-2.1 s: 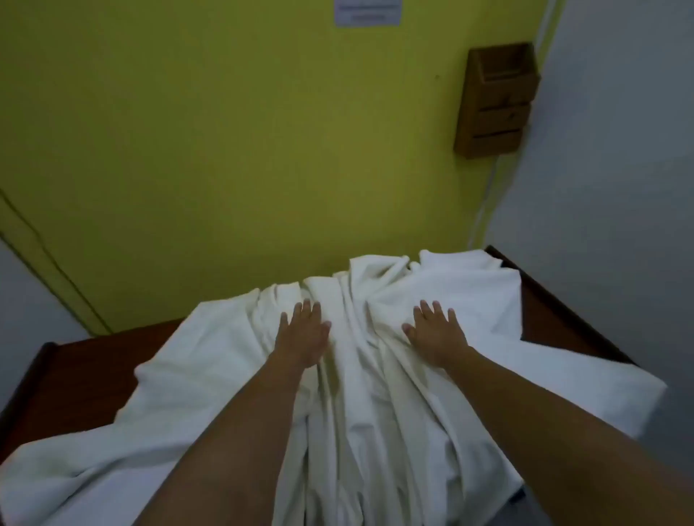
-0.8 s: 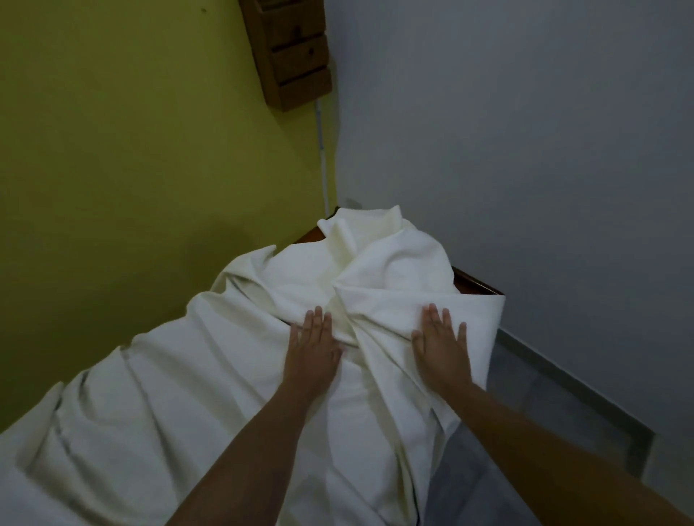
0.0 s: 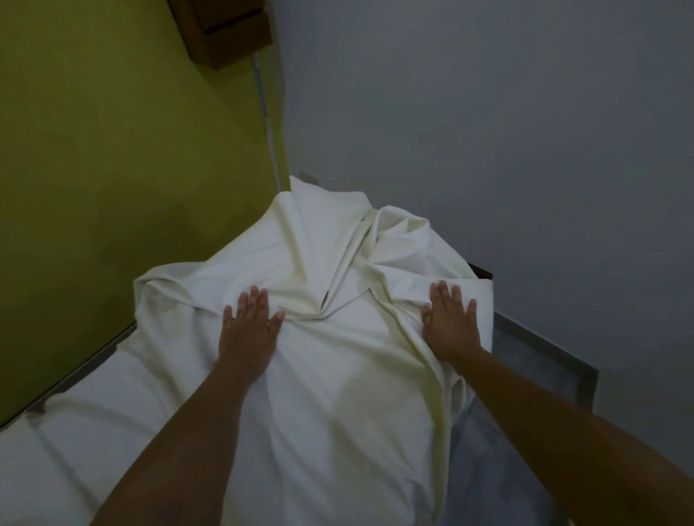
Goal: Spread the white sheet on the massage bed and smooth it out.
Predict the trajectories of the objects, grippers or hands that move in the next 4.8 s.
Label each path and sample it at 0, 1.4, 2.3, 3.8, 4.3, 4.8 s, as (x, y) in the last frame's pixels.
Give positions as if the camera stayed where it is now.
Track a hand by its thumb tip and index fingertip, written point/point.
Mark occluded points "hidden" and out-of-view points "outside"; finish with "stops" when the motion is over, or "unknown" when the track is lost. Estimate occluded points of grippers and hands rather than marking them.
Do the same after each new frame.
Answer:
white sheet: (287, 380) (327, 301) (310, 306) (348, 290) (350, 291) (335, 305)
left hand: (280, 314)/(261, 301) (328, 195)/(312, 176) (406, 249)/(392, 230) (436, 254)/(420, 232) (436, 252)/(420, 228) (434, 268)/(419, 246)
right hand: (428, 305)/(436, 282) (369, 251)/(379, 230) (471, 260)/(478, 244) (492, 272)/(498, 259) (495, 255)/(490, 250) (477, 277)/(488, 259)

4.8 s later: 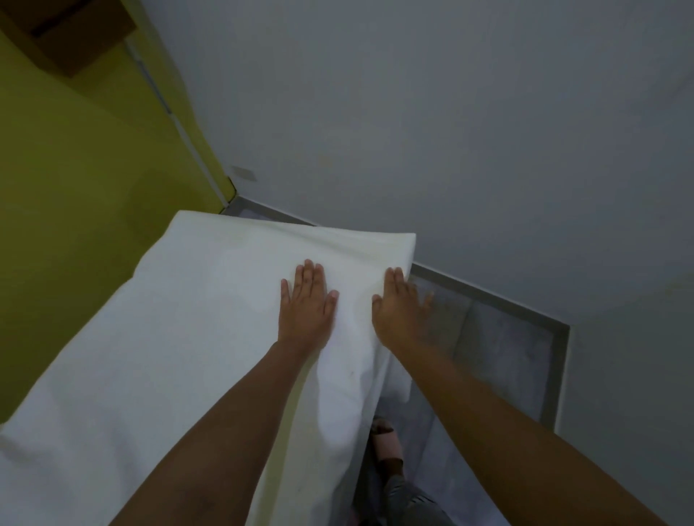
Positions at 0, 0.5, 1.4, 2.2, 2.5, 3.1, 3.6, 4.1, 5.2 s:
white sheet: (206, 363) (229, 368) (226, 368) (201, 351) (210, 325) (213, 316) (212, 323) (230, 341) (308, 363)
left hand: (329, 290)/(314, 264) (347, 290)/(323, 266) (304, 265)/(273, 259) (226, 228)/(196, 228) (224, 225)/(198, 233) (223, 222)/(198, 233) (219, 225)/(193, 231) (242, 242)/(212, 251) (355, 319)/(324, 326)
right hand: (378, 293)/(393, 266) (384, 294)/(390, 267) (356, 254)/(349, 238) (252, 218)/(241, 209) (227, 220)/(217, 223) (212, 209)/(212, 221) (213, 193)/(215, 198) (261, 222)/(257, 233) (397, 257)/(414, 262)

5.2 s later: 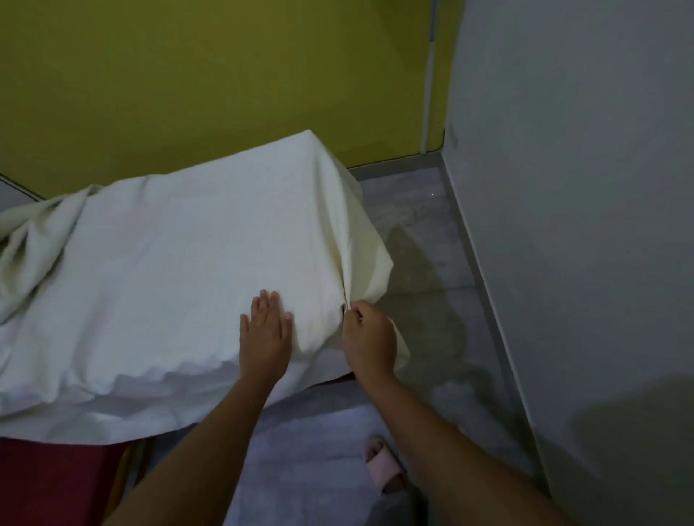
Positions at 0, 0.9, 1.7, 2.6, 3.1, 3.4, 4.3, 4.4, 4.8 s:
white sheet: (184, 293) (189, 291) (192, 293) (192, 288) (192, 290) (194, 287) stops
left hand: (284, 312)/(270, 292) (290, 307)/(274, 289) (304, 304)/(287, 282) (304, 305)/(290, 282) (301, 308)/(292, 286) (301, 309)/(292, 286) (302, 313)/(294, 287) (303, 312)/(293, 287) (311, 320)/(294, 289)
right hand: (353, 309)/(351, 328) (348, 309)/(351, 311) (371, 330)/(387, 302) (374, 328)/(385, 295) (367, 327)/(357, 323) (363, 346)/(360, 352) (448, 348)/(442, 344) (406, 325)/(406, 326) (441, 304)/(439, 296)

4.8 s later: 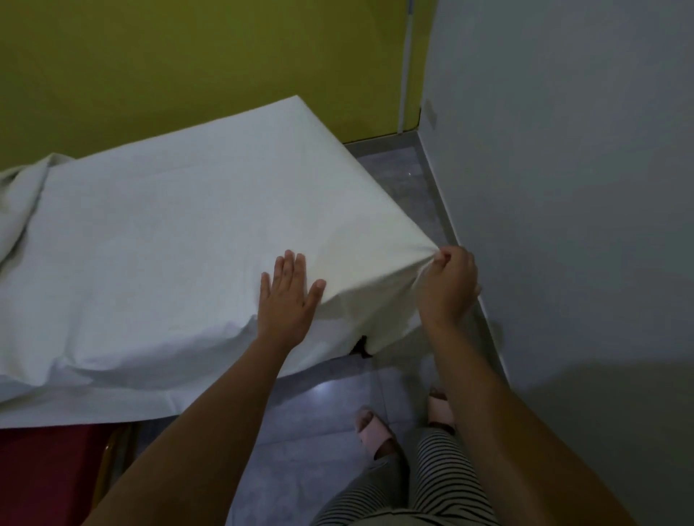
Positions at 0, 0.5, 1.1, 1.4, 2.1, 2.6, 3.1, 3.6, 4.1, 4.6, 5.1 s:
left hand: (319, 283)/(297, 254) (314, 285)/(294, 258) (308, 284)/(293, 259) (309, 284)/(294, 259) (309, 281)/(295, 257) (331, 239)/(315, 217) (373, 151)/(358, 134) (351, 96)/(331, 86) (282, 67)/(263, 64) (224, 66)/(207, 73) (172, 82)/(154, 95)
right hand: (446, 259)/(444, 252) (390, 315)/(385, 320) (385, 309)/(384, 326) (480, 222)/(475, 223) (351, 293)/(346, 279) (382, 268)/(384, 257) (409, 179)/(413, 181) (385, 109)/(382, 110) (312, 60)/(312, 61) (249, 51)/(249, 57) (186, 61)/(183, 70)

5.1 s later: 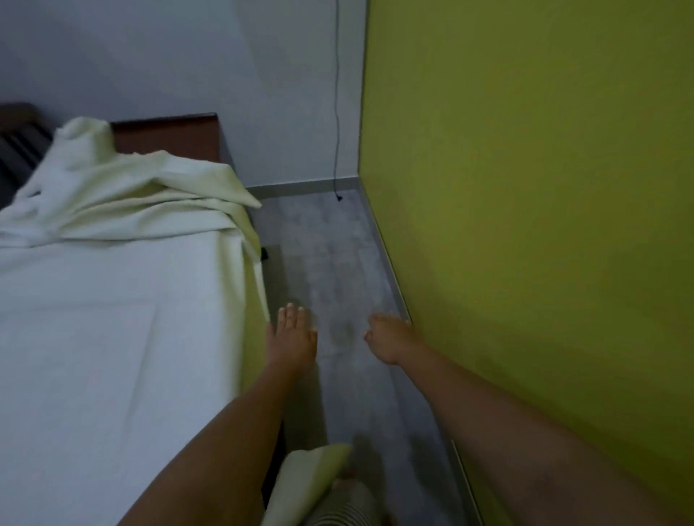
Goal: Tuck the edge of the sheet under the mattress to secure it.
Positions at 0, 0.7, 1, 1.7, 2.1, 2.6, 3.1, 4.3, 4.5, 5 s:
white sheet: (119, 314) (119, 314) (109, 294) (87, 328) (104, 291) (136, 242) (117, 262) (98, 209) (98, 199) (79, 185)
left hand: (312, 325)/(300, 304) (225, 227)/(205, 217) (198, 196)/(175, 190) (93, 189)/(61, 190) (121, 165)/(96, 166) (160, 132)/(138, 139) (120, 159)/(96, 166) (103, 121)/(77, 125) (121, 117)/(97, 116) (105, 115)/(80, 117)
right hand: (367, 330)/(373, 321) (268, 210)/(269, 199) (242, 182)/(240, 174) (139, 189)/(127, 182) (165, 159)/(155, 152) (199, 126)/(191, 119) (136, 135)/(132, 129) (157, 117)/(159, 115) (161, 113)/(168, 114) (151, 112)/(156, 112)

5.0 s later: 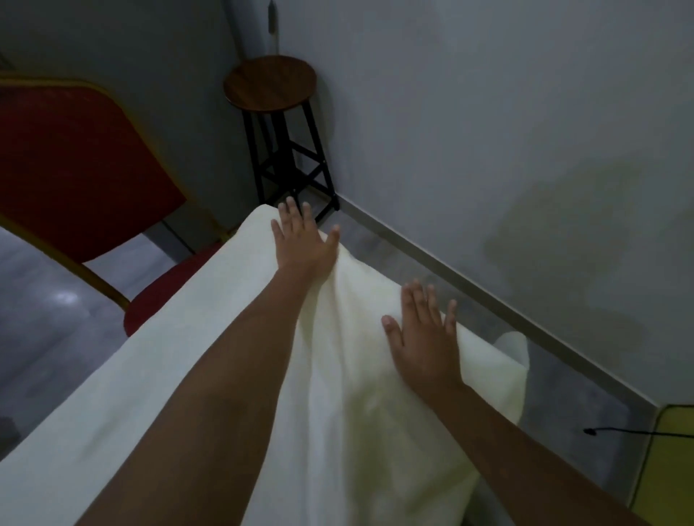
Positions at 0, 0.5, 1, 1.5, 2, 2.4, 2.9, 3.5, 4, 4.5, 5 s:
white sheet: (206, 347) (238, 409) (253, 465) (263, 514) (263, 514) (263, 514) (263, 514) (263, 514) (263, 514) (305, 412) (337, 383)
left hand: (333, 226)/(300, 203) (398, 308)/(372, 272) (435, 325)/(403, 291) (434, 400)/(391, 373) (437, 397)/(392, 372) (439, 370)/(397, 348) (431, 302)/(390, 301) (407, 288)/(364, 312) (432, 279)/(379, 323) (461, 275)/(435, 296) (481, 330)/(465, 363)
right hand: (391, 316)/(408, 282) (440, 361)/(460, 329) (483, 333)/(494, 305) (494, 359)/(484, 323) (502, 358)/(488, 326) (496, 349)/(483, 314) (494, 280)/(474, 255) (415, 241)/(390, 226) (370, 263)/(338, 279) (402, 244)/(380, 260) (415, 270)/(383, 275)

